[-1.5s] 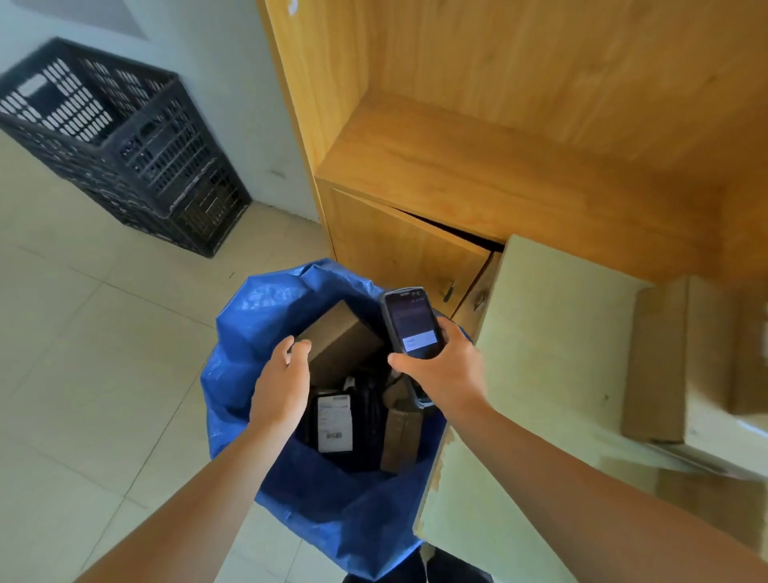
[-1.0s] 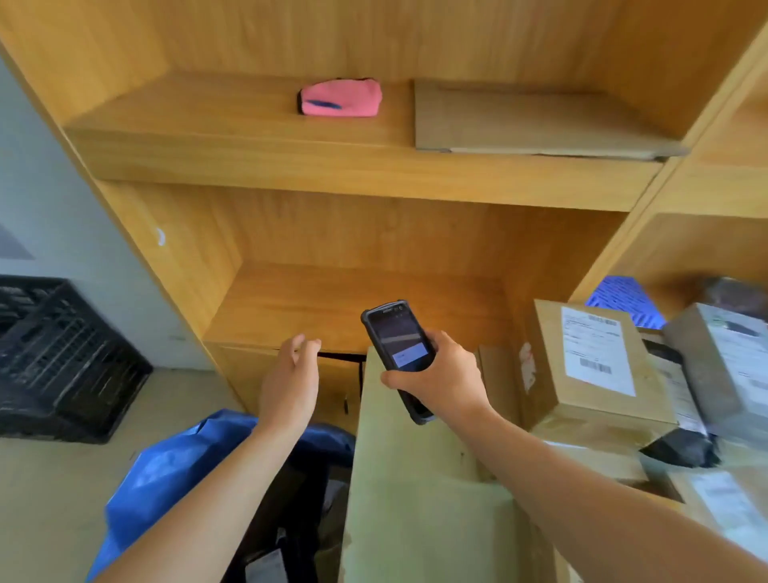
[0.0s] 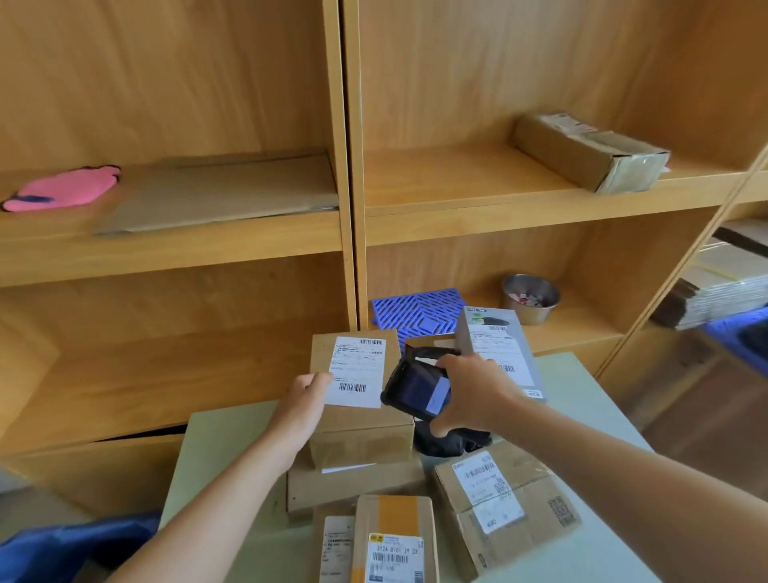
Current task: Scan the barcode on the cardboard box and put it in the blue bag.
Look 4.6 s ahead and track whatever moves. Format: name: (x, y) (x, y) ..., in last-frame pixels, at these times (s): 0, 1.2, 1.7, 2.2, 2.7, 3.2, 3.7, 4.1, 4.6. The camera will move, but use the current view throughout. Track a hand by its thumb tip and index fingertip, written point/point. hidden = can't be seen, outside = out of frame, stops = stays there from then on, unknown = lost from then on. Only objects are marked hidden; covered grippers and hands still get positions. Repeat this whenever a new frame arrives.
black handheld barcode scanner: (422, 387) (402, 379) (338, 392) (91, 482) outside outside (56, 560) (245, 468) (400, 460)
small tall cardboard box: (358, 394) (360, 398) (298, 409) (94, 495) outside outside outside stops
left hand: (328, 370)/(333, 390) (317, 380)/(307, 380) (228, 410)/(242, 413) outside outside outside outside (123, 456)/(140, 437) (280, 429)/(287, 423)
right hand: (430, 430)/(441, 380) (382, 385)/(399, 376) (315, 398)/(339, 379) (52, 510)/(94, 473) outside outside outside/(77, 526) (226, 506)/(257, 449) (398, 505)/(408, 447)

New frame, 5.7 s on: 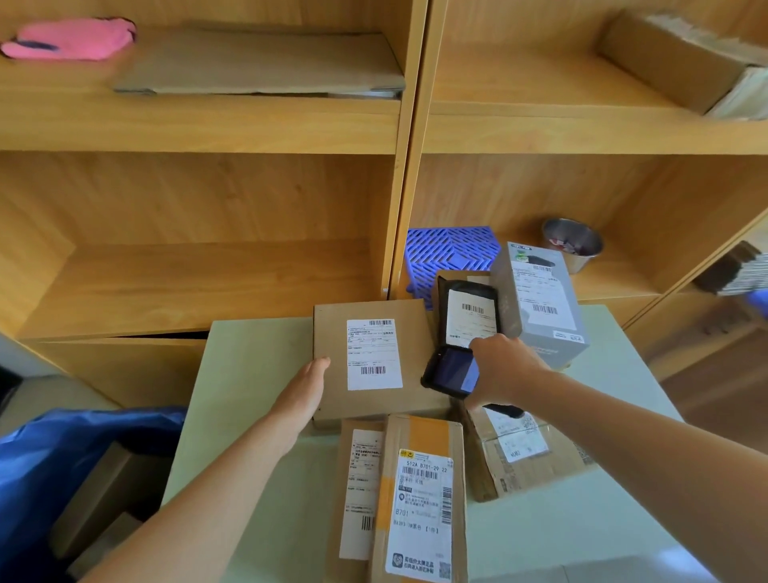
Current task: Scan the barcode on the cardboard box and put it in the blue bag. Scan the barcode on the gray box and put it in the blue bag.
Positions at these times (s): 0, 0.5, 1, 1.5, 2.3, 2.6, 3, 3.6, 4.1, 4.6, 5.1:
black handheld barcode scanner: (461, 375) (421, 364) (415, 356) (325, 337) (34, 493) (47, 514) (50, 504) (237, 407) (462, 382) (566, 368) (570, 340)
wide cardboard box with torn red-white sticker: (376, 361) (376, 361) (368, 362) (286, 359) (44, 514) (51, 549) (92, 507) (92, 507) hidden hidden hidden
left hand: (323, 357)/(325, 360) (324, 357)/(323, 363) (312, 361)/(317, 367) (203, 386)/(216, 387) outside outside outside (116, 386)/(118, 361) (374, 344)/(350, 317) (461, 311)/(426, 305) (476, 295)/(452, 304)
right hand: (463, 405)/(476, 365) (404, 373)/(421, 358) (396, 361)/(420, 351) (305, 353)/(325, 333) outside/(35, 486) (15, 546)/(52, 503) (25, 539)/(60, 487) (217, 440)/(248, 395) (453, 418)/(470, 370) (562, 405)/(575, 359) (570, 371)/(589, 340)

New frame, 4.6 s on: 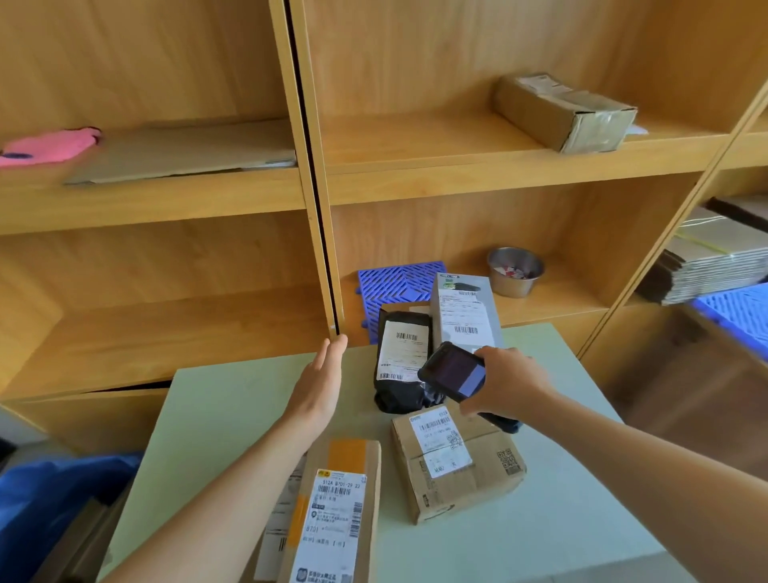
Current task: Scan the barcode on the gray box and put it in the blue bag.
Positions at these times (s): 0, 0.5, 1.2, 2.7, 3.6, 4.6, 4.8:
black handheld barcode scanner: (461, 377) (472, 353) (473, 342) (504, 306) (471, 284) (31, 445) outside
gray box: (464, 320) (464, 320) (464, 320) (469, 323) (443, 304) (11, 471) outside
left hand: (343, 332)/(330, 332) (378, 320)/(369, 331) (383, 315)/(385, 327) (424, 327)/(392, 324) (418, 281)/(428, 286) outside outside
right hand: (454, 411)/(472, 369) (470, 381)/(491, 352) (485, 364)/(494, 333) (491, 317)/(498, 304) (457, 293)/(467, 276) (16, 470)/(29, 432) outside

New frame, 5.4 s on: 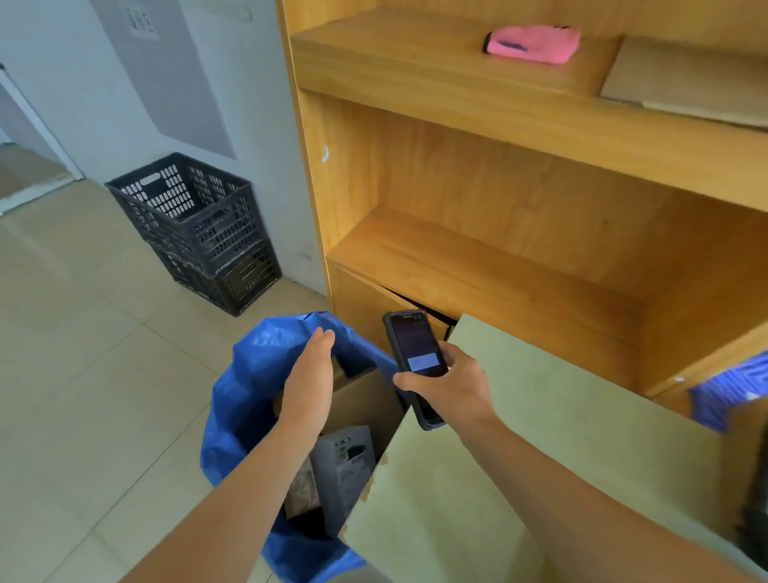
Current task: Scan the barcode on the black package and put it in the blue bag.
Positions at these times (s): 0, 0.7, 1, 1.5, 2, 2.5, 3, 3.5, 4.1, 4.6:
black handheld barcode scanner: (418, 363) outside outside outside outside outside outside (507, 360) (413, 383) (508, 384)
black plastic package: (756, 499) (756, 499) (756, 499) (756, 499) outside outside (766, 456) (463, 369) (324, 437) hidden
left hand: (330, 332)/(313, 335) outside/(755, 376) outside outside outside outside outside (439, 354)/(446, 348) (282, 374)/(262, 360) (409, 336)/(396, 316)
right hand: (396, 377)/(420, 352) outside outside outside outside outside outside (480, 367)/(507, 351) (388, 387)/(412, 371) (482, 392)/(512, 367)

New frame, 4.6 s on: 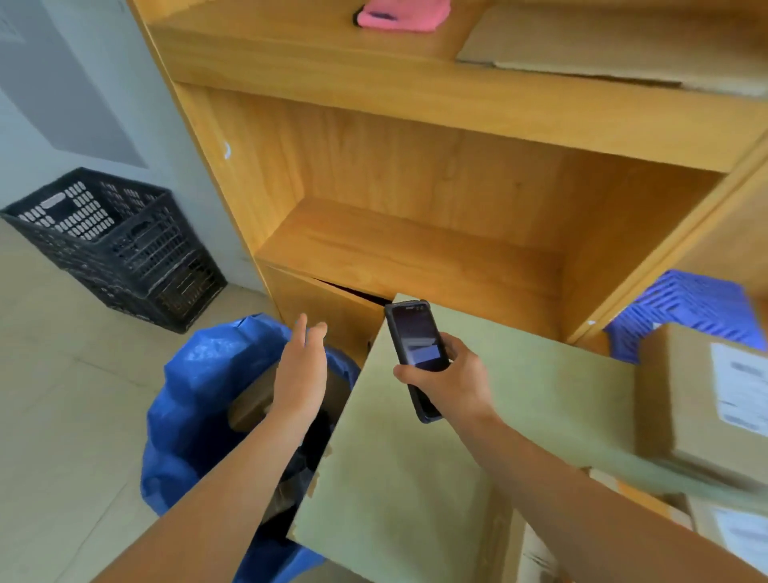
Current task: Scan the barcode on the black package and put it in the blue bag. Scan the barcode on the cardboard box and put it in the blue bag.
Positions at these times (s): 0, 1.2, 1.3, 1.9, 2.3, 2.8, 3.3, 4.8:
black handheld barcode scanner: (420, 356) outside outside outside outside outside outside (331, 355)
large plain cardboard box: (708, 403) (708, 403) (708, 403) (708, 403) (708, 403) (706, 416) (680, 398) (243, 432)
left hand: (318, 326)/(307, 308) outside/(767, 361) outside outside/(762, 374) (767, 363)/(716, 362) (711, 376)/(678, 381) (694, 358)/(660, 371) (139, 342)/(153, 347)
right hand: (396, 369)/(424, 339) outside outside outside outside outside outside (304, 366)/(328, 350)

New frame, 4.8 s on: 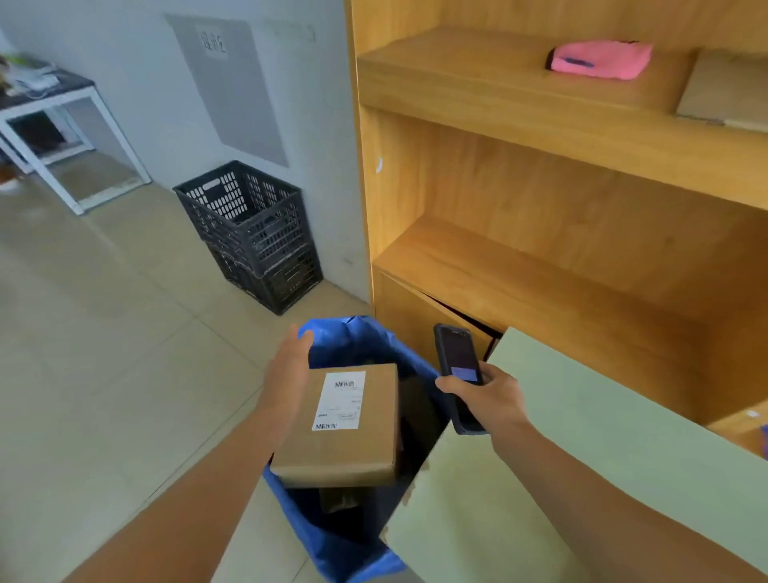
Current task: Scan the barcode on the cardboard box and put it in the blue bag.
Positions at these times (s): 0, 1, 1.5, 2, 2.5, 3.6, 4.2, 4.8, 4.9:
black handheld barcode scanner: (462, 375) outside outside outside outside outside outside (456, 415) (440, 404)
large plain cardboard box: (342, 423) (343, 449) stops
narrow cardboard box with orange tape: outside outside outside outside outside outside outside (406, 429) (392, 422)
left hand: (313, 324)/(308, 328) (753, 493)/(692, 451) outside outside outside outside (733, 541)/(746, 576) (369, 385)/(387, 404) (354, 375)/(368, 397)
right hand: (437, 380)/(457, 370) outside outside outside outside outside outside (425, 413)/(450, 408) (410, 403)/(435, 399)

